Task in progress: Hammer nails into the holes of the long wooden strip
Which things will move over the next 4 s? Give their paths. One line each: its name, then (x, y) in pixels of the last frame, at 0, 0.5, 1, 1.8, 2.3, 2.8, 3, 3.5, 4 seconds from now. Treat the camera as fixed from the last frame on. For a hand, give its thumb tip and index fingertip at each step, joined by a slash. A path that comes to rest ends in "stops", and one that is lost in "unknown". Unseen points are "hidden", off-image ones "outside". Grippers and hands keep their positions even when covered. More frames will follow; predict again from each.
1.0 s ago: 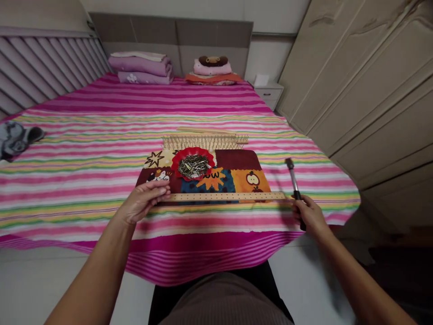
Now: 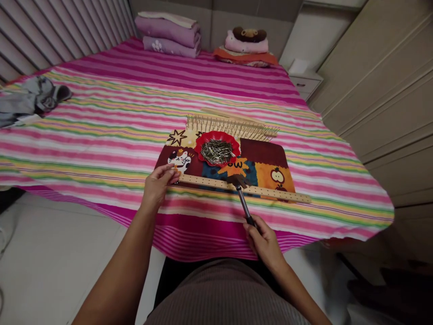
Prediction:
claw hammer with black grip: (245, 207) (232, 213) (219, 198) (198, 193) (205, 187) (273, 182) stops
left hand: (176, 170)/(173, 166) (182, 174)/(178, 174) (180, 175)/(180, 175) (181, 179)/(182, 181) (181, 179)/(182, 180) (182, 175)/(180, 169) (194, 165)/(194, 162) (212, 151)/(212, 153) (210, 152)/(207, 152)
right hand: (245, 223)/(241, 220) (234, 227)/(231, 222) (222, 212)/(216, 209) (205, 206)/(198, 200) (214, 203)/(206, 192) (273, 187)/(270, 182) stops

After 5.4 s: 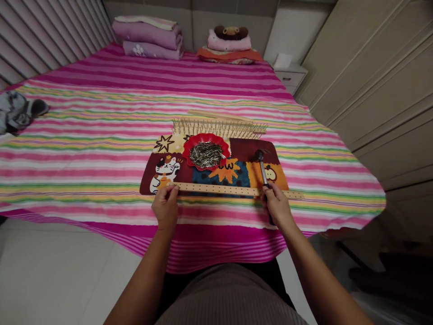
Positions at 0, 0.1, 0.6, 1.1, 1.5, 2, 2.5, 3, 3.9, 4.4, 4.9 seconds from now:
claw hammer with black grip: (265, 181) (265, 181) (205, 205) (201, 199) (218, 190) (268, 178) stops
metal nail: hidden hidden hidden hidden hidden hidden hidden (205, 159) (184, 201) (180, 188) (180, 188)
left hand: (175, 186)/(174, 186) (176, 186)/(176, 186) (178, 188)/(178, 189) (178, 188)/(179, 188) (178, 188)/(179, 188) (182, 183)/(181, 180) (205, 161)/(203, 165) (205, 158)/(205, 160) (186, 206)/(181, 199) (181, 190)/(177, 188) (183, 189)/(180, 189)
right hand: (264, 186)/(262, 182) (263, 186)/(261, 183) (212, 215)/(203, 206) (206, 213)/(198, 197) (225, 206)/(218, 190) (269, 185)/(266, 178) stops

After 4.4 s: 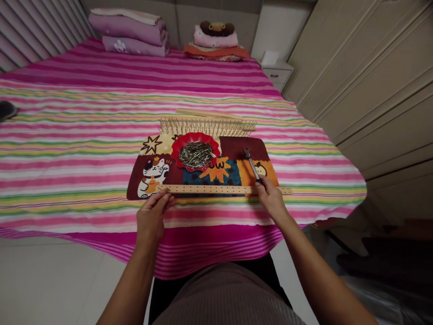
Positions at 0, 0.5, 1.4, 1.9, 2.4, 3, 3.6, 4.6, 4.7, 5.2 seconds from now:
claw hammer with black grip: (256, 174) (256, 175) (198, 202) (195, 207) (258, 176) stops
left hand: (169, 193)/(166, 191) (173, 191)/(170, 192) (175, 191)/(177, 191) (175, 192)/(177, 193) (173, 192)/(174, 191) (199, 165)/(201, 166) (204, 162)/(204, 165) (174, 190)/(171, 190) (174, 190)/(172, 190) (179, 190)/(178, 190)
right hand: (257, 183)/(256, 176) (257, 183)/(256, 176) (207, 214)/(198, 203) (203, 218)/(194, 206) (259, 185)/(257, 178) (262, 182)/(258, 176) stops

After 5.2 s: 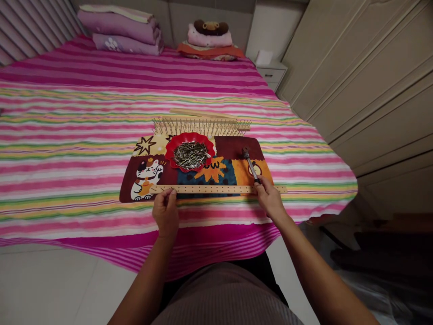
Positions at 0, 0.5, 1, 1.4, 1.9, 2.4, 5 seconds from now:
claw hammer with black grip: (254, 174) (255, 175) (229, 193) (201, 206) (208, 200) (263, 182) (255, 167)
long wooden strip with holes: (216, 190) (216, 190) (216, 190) (216, 190) (216, 190) (216, 190) (203, 188)
left hand: (173, 191)/(172, 191) (175, 191)/(174, 190) (177, 191)/(177, 191) (177, 192)/(178, 192) (177, 192)/(178, 191) (180, 195)/(177, 192) (157, 185)/(151, 185)
right hand: (257, 183)/(254, 176) (256, 183)/(253, 177) (234, 202)/(228, 190) (209, 217)/(199, 203) (216, 212)/(207, 194) (263, 189)/(263, 180) (256, 174)/(254, 166)

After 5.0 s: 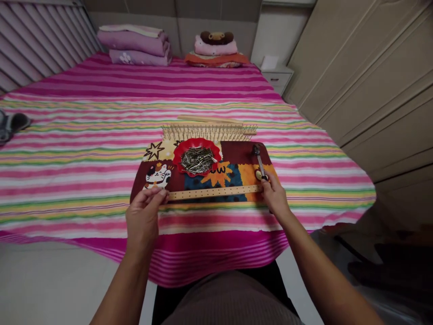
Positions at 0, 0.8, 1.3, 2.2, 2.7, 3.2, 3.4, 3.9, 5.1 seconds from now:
claw hammer with black grip: (262, 172) (260, 175) (258, 178) (196, 213) (235, 183) (257, 176) stops
metal nail: (164, 190) (170, 196) (172, 196) (172, 196) (170, 198) hidden hidden hidden hidden
left hand: (165, 189)/(160, 189) (171, 196)/(171, 198) (174, 196)/(175, 197) (173, 199)/(175, 199) (173, 198)/(175, 198) (185, 178)/(187, 176) (191, 170)/(193, 170) (192, 169)/(194, 171) (165, 195)/(161, 195)

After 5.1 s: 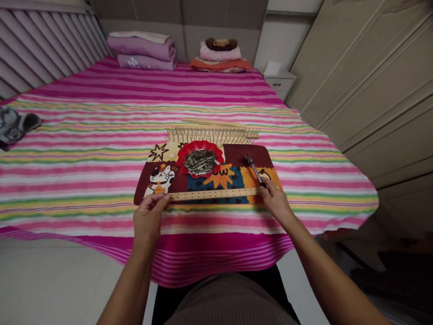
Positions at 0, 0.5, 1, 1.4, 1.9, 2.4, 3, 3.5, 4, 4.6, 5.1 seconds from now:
claw hammer with black grip: (259, 179) (259, 179) (259, 179) (256, 183) (208, 214) (206, 215) (263, 183) stops
metal nail: (169, 196) (178, 197) (179, 197) (182, 197) (184, 197) (183, 198) hidden hidden hidden hidden hidden
metal nail: hidden hidden hidden hidden hidden hidden hidden hidden hidden (196, 159) (188, 160)
left hand: (169, 195)/(165, 196) (180, 198)/(178, 198) (181, 198)/(179, 198) (183, 198)/(183, 199) (184, 199)/(185, 199) (184, 199)/(185, 200) (181, 201)/(181, 199) (196, 172)/(199, 174) (202, 172)/(199, 174) (199, 161)/(197, 162) (189, 162)/(187, 159)
right hand: (261, 186)/(258, 177) (261, 186)/(260, 177) (261, 186)/(259, 177) (258, 190)/(255, 181) (215, 228)/(207, 215) (215, 227)/(205, 210) (263, 190)/(262, 182) stops

